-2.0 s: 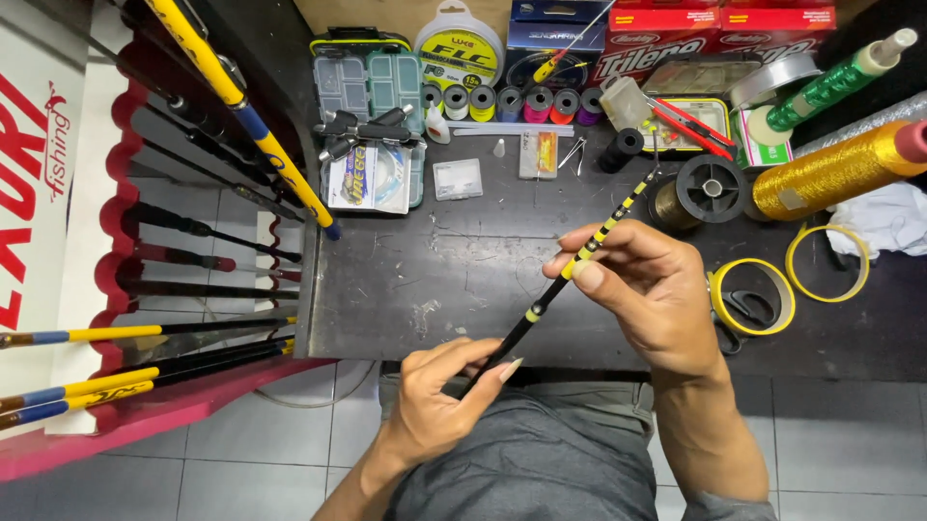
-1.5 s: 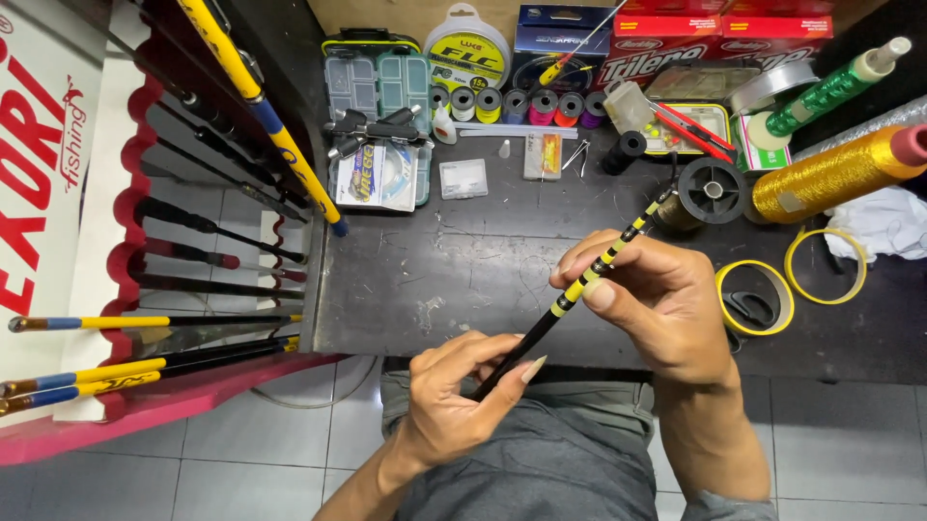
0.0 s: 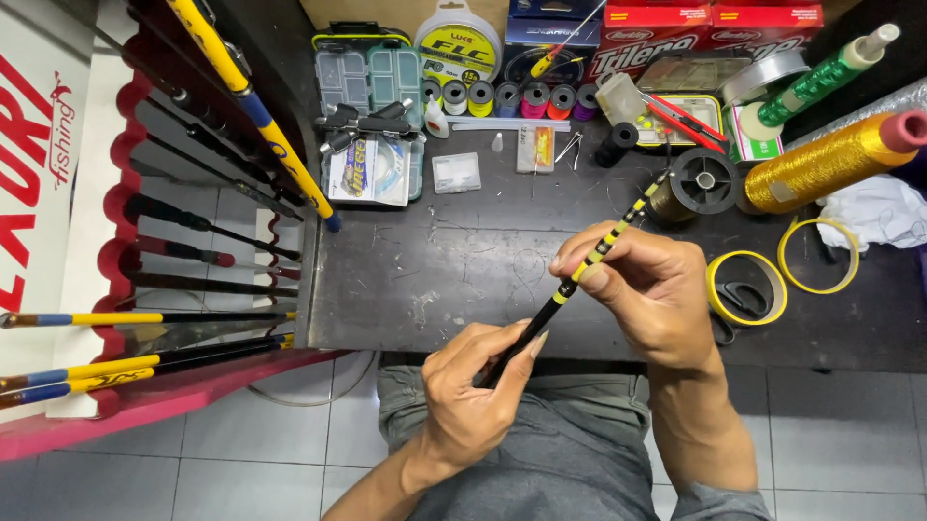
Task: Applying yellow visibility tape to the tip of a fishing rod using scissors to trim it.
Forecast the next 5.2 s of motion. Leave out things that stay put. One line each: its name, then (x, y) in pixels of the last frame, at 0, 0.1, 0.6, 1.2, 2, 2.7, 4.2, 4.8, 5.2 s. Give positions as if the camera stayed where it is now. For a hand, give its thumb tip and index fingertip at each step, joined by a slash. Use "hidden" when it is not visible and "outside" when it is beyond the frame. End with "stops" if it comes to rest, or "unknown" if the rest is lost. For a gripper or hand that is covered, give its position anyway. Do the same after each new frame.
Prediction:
black and yellow telescopic fishing rod: (562, 294) (568, 296) (567, 296) (569, 298) (569, 292) (579, 297) (562, 278) (537, 246) (524, 245)
left hand: (536, 343)/(530, 325) (542, 348)/(530, 327) (546, 348)/(533, 329) (547, 349)/(537, 330) (543, 341)/(534, 322) (542, 345)/(549, 341) (535, 324)/(526, 305) (427, 343)/(447, 324) (401, 470)/(384, 429)
right hand: (580, 269)/(566, 273) (595, 259)/(580, 268) (595, 277)/(562, 270) (600, 278)/(572, 277) (586, 280)/(575, 276) (599, 284)/(576, 281) (597, 266)/(565, 236) (563, 194)/(558, 194) (573, 152)/(593, 180)

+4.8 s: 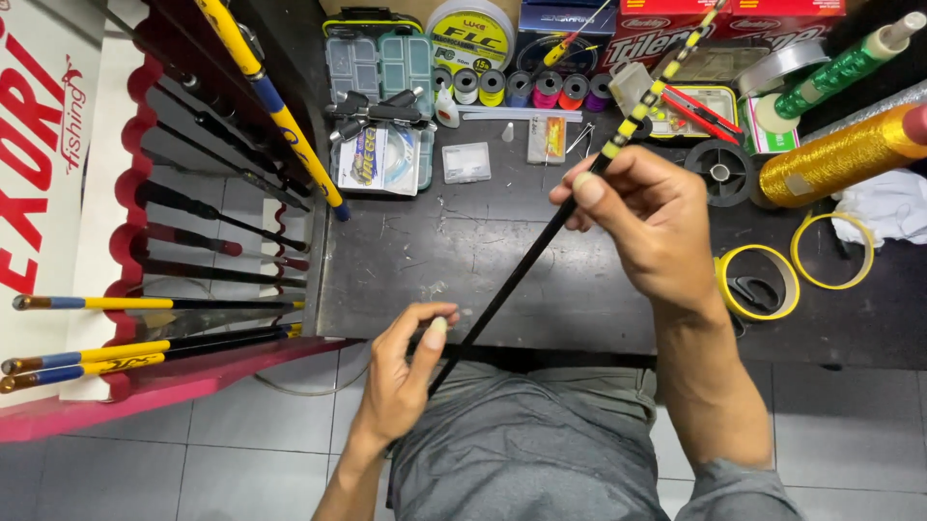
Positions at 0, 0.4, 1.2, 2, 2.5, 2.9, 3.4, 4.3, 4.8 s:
black and yellow telescopic fishing rod: (550, 234) (535, 235) (587, 226) (593, 224) (610, 207) (584, 220) (579, 229) (593, 225) (506, 237)
left hand: (437, 331)/(456, 313) (407, 459)/(390, 418) (420, 443)/(416, 411) (508, 346)/(499, 301) (527, 320)/(528, 294) (390, 370)/(425, 380) (367, 398)/(388, 425) (576, 300)/(552, 230) (502, 270)/(498, 252)
right hand: (578, 182)/(573, 182) (591, 138)/(610, 167) (702, 90)/(682, 84) (673, 130)/(675, 117) (664, 151)/(658, 130) (677, 130)/(671, 116) (647, 160)/(652, 143) (591, 222)/(609, 210) (737, 282)/(753, 267)

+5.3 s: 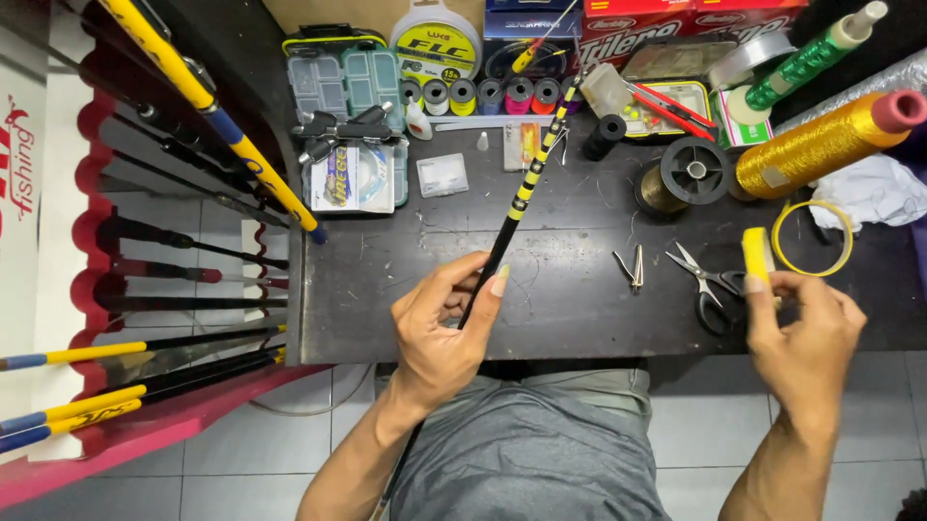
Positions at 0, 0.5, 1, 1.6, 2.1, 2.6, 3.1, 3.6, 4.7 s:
black and yellow telescopic fishing rod: (501, 246) (530, 254) (543, 247) (546, 245) (550, 281) (557, 279) (568, 280) (579, 283) (538, 290)
wider yellow tape roll: (758, 265) (611, 281) (590, 269) (625, 298) (637, 256) (627, 257) (620, 263) (613, 268) (551, 259)
left hand: (503, 284)/(490, 257) (526, 290)/(501, 248) (527, 298)/(524, 264) (527, 296)/(527, 260) (535, 327)/(536, 269) (526, 308)/(565, 295) (563, 323)/(559, 284) (561, 320)/(565, 307) (379, 501)/(368, 460)
right hand: (755, 281)/(769, 284) (644, 315)/(638, 296) (615, 301)/(605, 282) (664, 359)/(643, 332) (617, 266)/(676, 320) (610, 271)/(664, 323) (606, 282)/(637, 321) (607, 291)/(625, 331) (576, 249)/(565, 240)

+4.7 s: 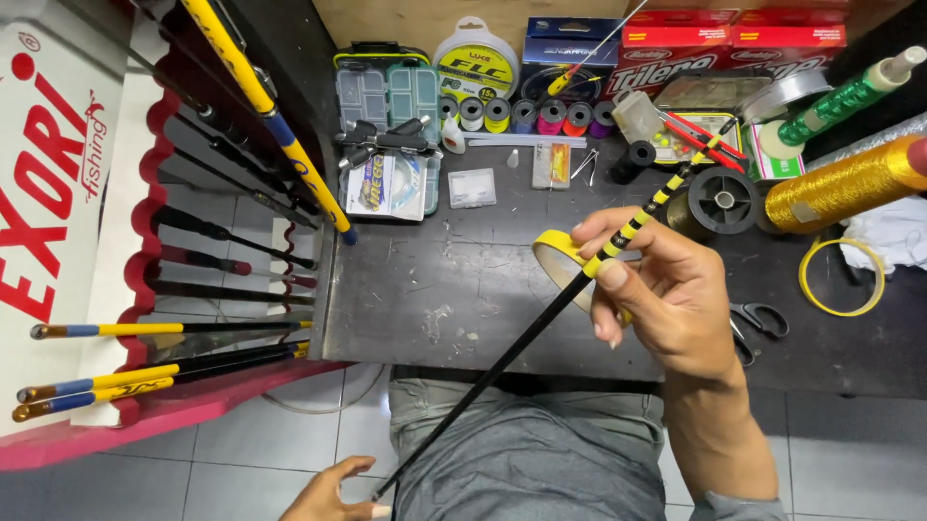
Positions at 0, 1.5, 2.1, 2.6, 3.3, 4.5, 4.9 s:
black and yellow telescopic fishing rod: (558, 305) (563, 311) (595, 314) (595, 321) (616, 288) (574, 302) (591, 281)
wider yellow tape roll: (577, 272) (582, 264) (585, 278) (582, 283) (629, 250) (584, 270) (586, 282)
left hand: (382, 503)/(374, 461) (488, 374)/(491, 352) (531, 367)/(545, 355) (527, 368)/(553, 359) (472, 419)/(467, 426) (400, 449)/(399, 405) (599, 306)/(572, 280)
right hand: (601, 266)/(590, 256) (638, 269)/(616, 252) (636, 292)/(616, 269) (637, 300)/(619, 278) (689, 247)/(670, 233) (615, 271)/(628, 294) (605, 284)/(605, 287)

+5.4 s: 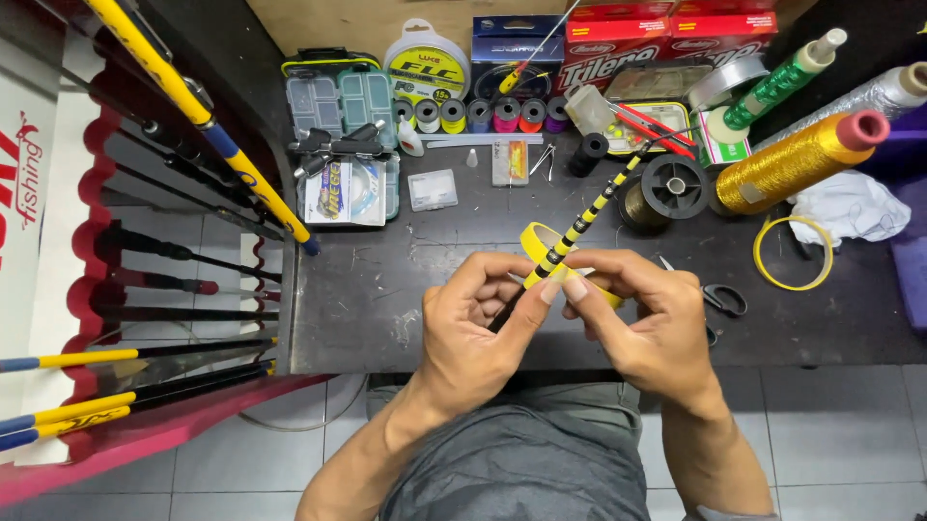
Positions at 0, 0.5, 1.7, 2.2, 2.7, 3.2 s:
black and yellow telescopic fishing rod: (536, 276) (514, 282) (530, 280) (523, 278) (501, 262) (524, 272)
wider yellow tape roll: (562, 260) (564, 292) (566, 287) (555, 288) (545, 277) (565, 294)
black-handled scissors: (713, 300) (692, 288) (630, 274) (619, 271) (688, 299) (688, 285)
left hand: (550, 282)/(542, 269) (541, 291)/(539, 284) (553, 296)/(550, 275) (549, 291)/(547, 285) (530, 276)/(528, 268) (553, 289)/(552, 283)
right hand: (572, 285)/(563, 262) (684, 295)/(688, 269) (669, 301)/(622, 243) (669, 267)/(643, 257) (700, 328)/(699, 286) (587, 335)/(582, 313)

